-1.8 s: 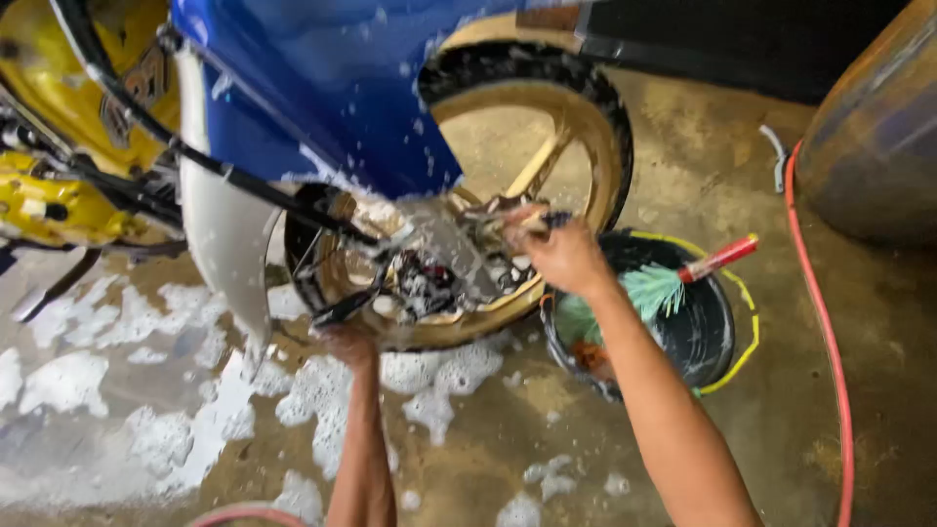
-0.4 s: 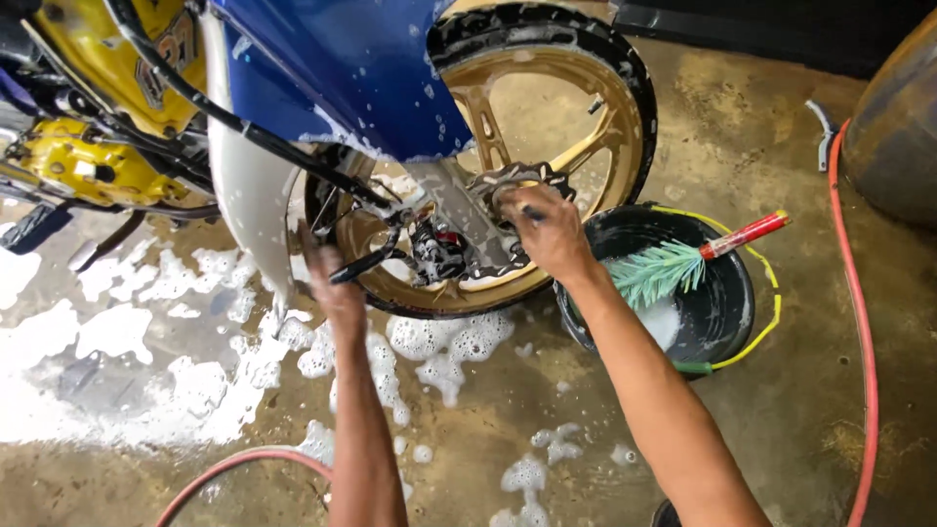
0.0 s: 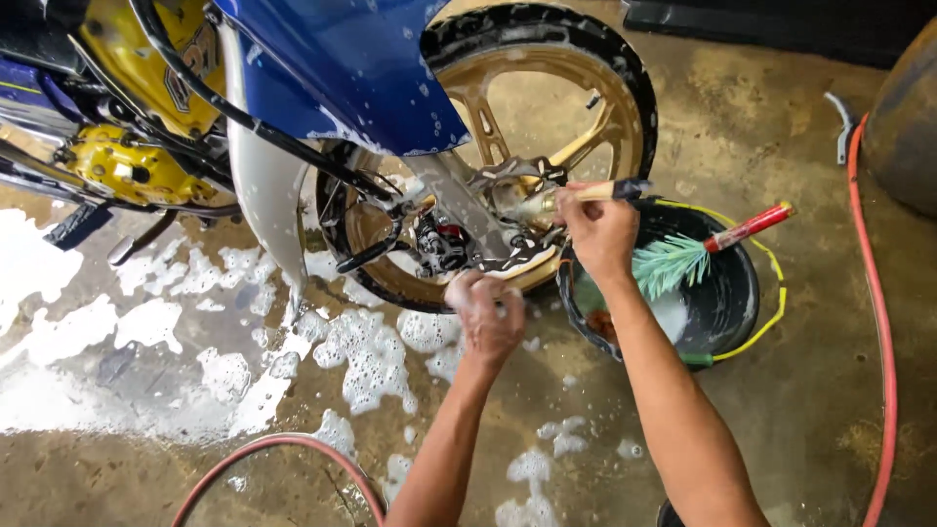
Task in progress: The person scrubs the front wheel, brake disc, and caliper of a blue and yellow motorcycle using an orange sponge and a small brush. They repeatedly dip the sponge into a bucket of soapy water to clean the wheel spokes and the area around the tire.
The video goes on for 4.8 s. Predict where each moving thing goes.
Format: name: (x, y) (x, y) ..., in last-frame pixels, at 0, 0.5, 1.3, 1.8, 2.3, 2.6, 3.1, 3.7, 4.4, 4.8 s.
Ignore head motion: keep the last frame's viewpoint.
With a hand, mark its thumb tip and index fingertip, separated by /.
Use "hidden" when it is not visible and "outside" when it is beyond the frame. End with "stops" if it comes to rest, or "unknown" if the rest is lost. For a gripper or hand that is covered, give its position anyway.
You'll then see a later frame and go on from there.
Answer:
small wooden-handled paintbrush: (586, 195) (560, 192) (534, 217) (539, 207) (542, 222) (558, 212) (558, 207) (555, 195) (577, 213) hidden
left hand: (514, 286)/(507, 278) (512, 248)/(494, 202) (508, 255)/(504, 206) (505, 258)/(500, 210) (513, 257)/(503, 208) (507, 258)/(504, 207) (508, 260)/(506, 208) (508, 260)/(504, 211) (521, 252)/(520, 225) (523, 257)/(527, 236)
right hand: (554, 201)/(556, 190) (547, 192)/(548, 199) (522, 214)/(512, 205) (533, 219)/(516, 207) (532, 232)/(528, 222) (527, 209)/(526, 200) (542, 209)/(548, 192) (537, 209)/(535, 196) (561, 229)/(554, 214) (622, 318)/(629, 314)

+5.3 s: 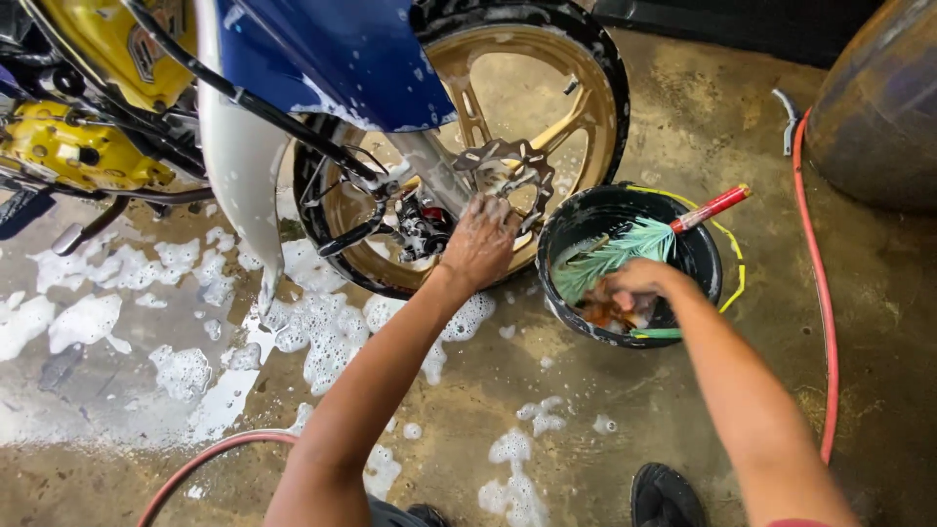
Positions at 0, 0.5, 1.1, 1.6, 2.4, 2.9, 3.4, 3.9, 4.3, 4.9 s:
orange sponge cloth: (609, 309) (502, 96) (510, 141) (539, 96) (481, 28) (465, 15) (475, 104) (464, 49) (487, 68) (501, 126)
black bucket with yellow handle: (630, 265) (631, 255) (664, 255) (702, 206) stops
left hand: (509, 242)/(510, 222) (611, 308)/(601, 293) (642, 327)/(641, 321) (519, 185)/(524, 160) (487, 175)/(478, 151) (489, 165)/(474, 155) (485, 163)/(474, 148) (485, 163)/(472, 144) (489, 172)/(479, 159) (495, 174)/(483, 157)
right hand: (600, 303)/(618, 312) (495, 115)/(506, 108) (546, 156)/(542, 148) (519, 93)/(506, 109) (464, 65)/(465, 53) (441, 71)/(437, 70) (469, 108)/(492, 133) (488, 51)/(471, 67) (446, 68)/(460, 76) (443, 115)/(467, 142)

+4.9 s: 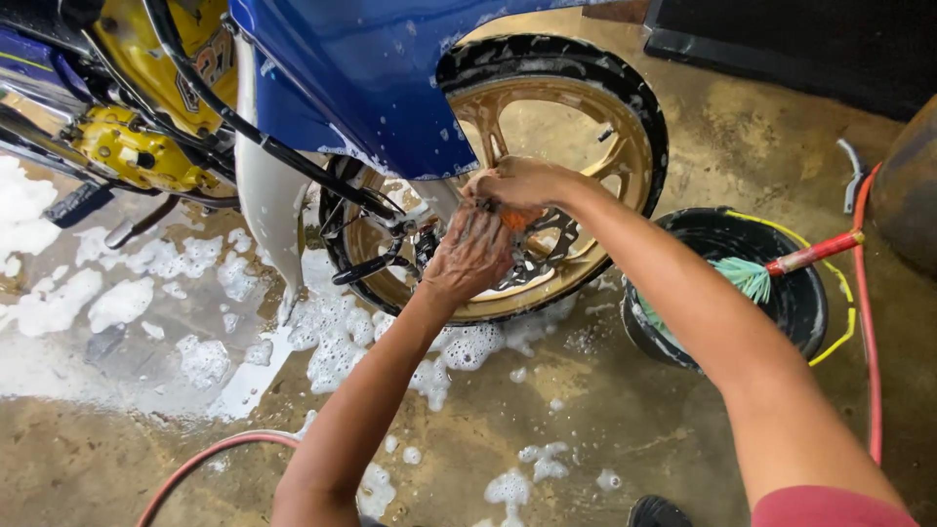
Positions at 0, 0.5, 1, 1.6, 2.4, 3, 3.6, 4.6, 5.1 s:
orange sponge cloth: (518, 217) (530, 194) (521, 91) (595, 89) (608, 89) (481, 82) (645, 164) (645, 167) (583, 80)
left hand: (513, 245)/(504, 225) (509, 238)/(506, 220) (508, 245)/(507, 208) (505, 242)/(504, 204) (509, 248)/(502, 213) (506, 238)/(498, 217) (512, 238)/(501, 219) (511, 240)/(505, 209) (512, 231)/(501, 216)
right hand: (468, 187)/(491, 208) (524, 174)/(519, 184) (541, 67)/(532, 56) (598, 110)/(593, 81) (608, 96)/(605, 68) (470, 101)/(450, 90) (618, 153)/(636, 114) (619, 150)/(672, 129) (561, 60)/(592, 26)

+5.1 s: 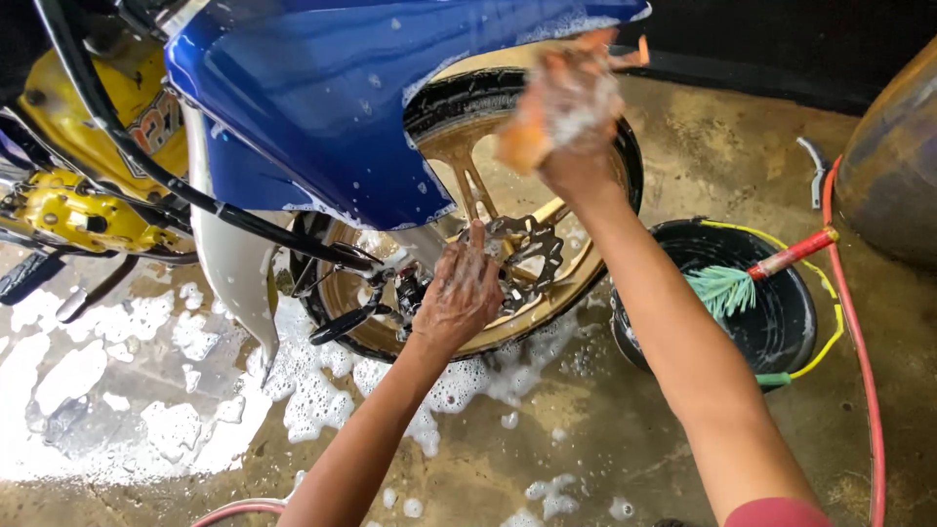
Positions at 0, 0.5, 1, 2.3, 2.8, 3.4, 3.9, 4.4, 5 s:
orange sponge cloth: (549, 110) (612, 148) (623, 158) (592, 181) (579, 178) (632, 159) (602, 229) (551, 297) (541, 309)
left hand: (494, 273)/(481, 257) (490, 278)/(476, 261) (528, 311)/(526, 293) (516, 236)/(512, 210) (514, 249)/(502, 224) (514, 241)/(503, 215) (509, 240)/(501, 211) (508, 238)/(500, 211) (515, 227)/(507, 206)
right hand: (524, 91)/(551, 57) (584, 177)/(591, 142) (601, 189)/(602, 181) (580, 190)/(562, 183) (574, 195)/(560, 176) (607, 161)/(622, 148) (574, 255)/(596, 225) (580, 271)/(575, 267) (546, 290)/(559, 260)

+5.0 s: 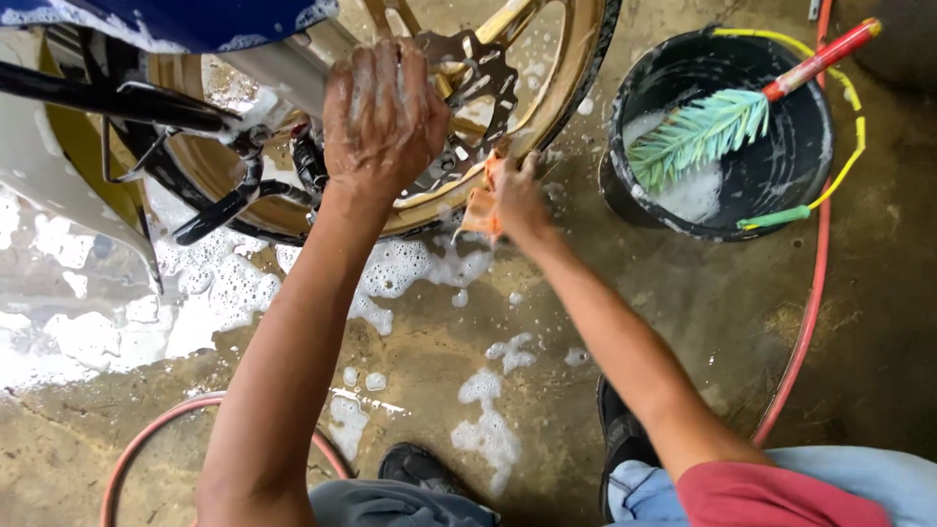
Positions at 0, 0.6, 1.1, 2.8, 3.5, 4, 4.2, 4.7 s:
orange sponge cloth: (486, 202) (482, 191) (507, 164) (495, 186) (463, 195) (326, 201) (334, 209) (251, 175)
left hand: (418, 76)/(401, 40) (422, 76)/(399, 29) (418, 93)/(399, 48) (360, 229)/(376, 205) (322, 255)/(333, 232) (287, 217)/(271, 180) (263, 205)/(214, 175) (204, 190)/(224, 161)
right hand: (492, 179)/(506, 140) (471, 194)/(483, 176) (491, 181)/(487, 157) (497, 186)/(495, 170) (467, 205)/(467, 207) (318, 230)/(318, 197) (330, 240)/(324, 216) (246, 210)/(208, 188)

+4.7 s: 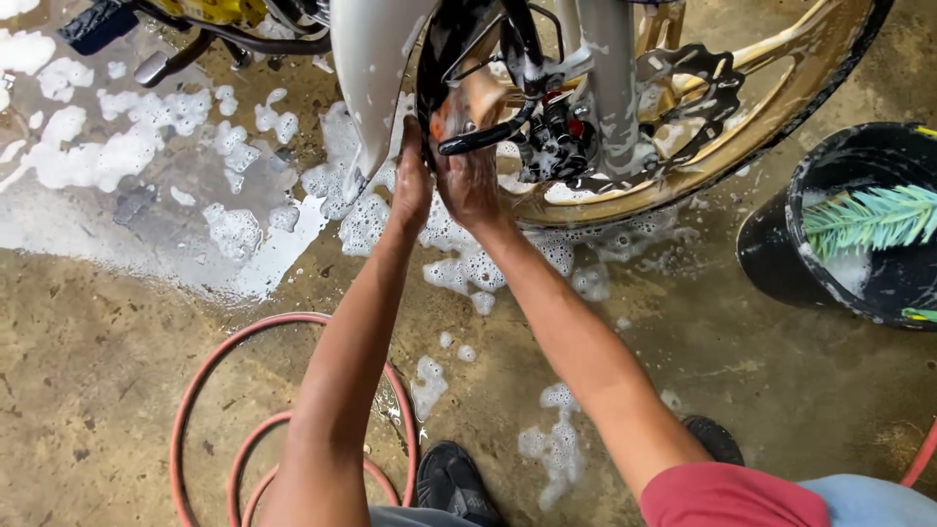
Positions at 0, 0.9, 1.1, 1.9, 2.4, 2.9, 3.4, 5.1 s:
orange sponge cloth: (457, 114) (519, 198) (480, 134) (492, 155) (547, 196) (555, 187) (538, 203) (586, 219)
left hand: (415, 116)/(418, 102) (438, 129)/(425, 129) (442, 122)/(423, 126) (451, 148)/(437, 134) (460, 173)/(451, 182) (533, 196)/(518, 187) (506, 201)/(503, 179) (427, 173)/(426, 165)
right hand: (438, 144)/(423, 114) (490, 214)/(498, 193) (451, 167)/(470, 128) (485, 177)/(497, 159) (548, 204)/(545, 211) (539, 202)/(542, 175) (520, 186)/(537, 179) (592, 223)/(586, 218)

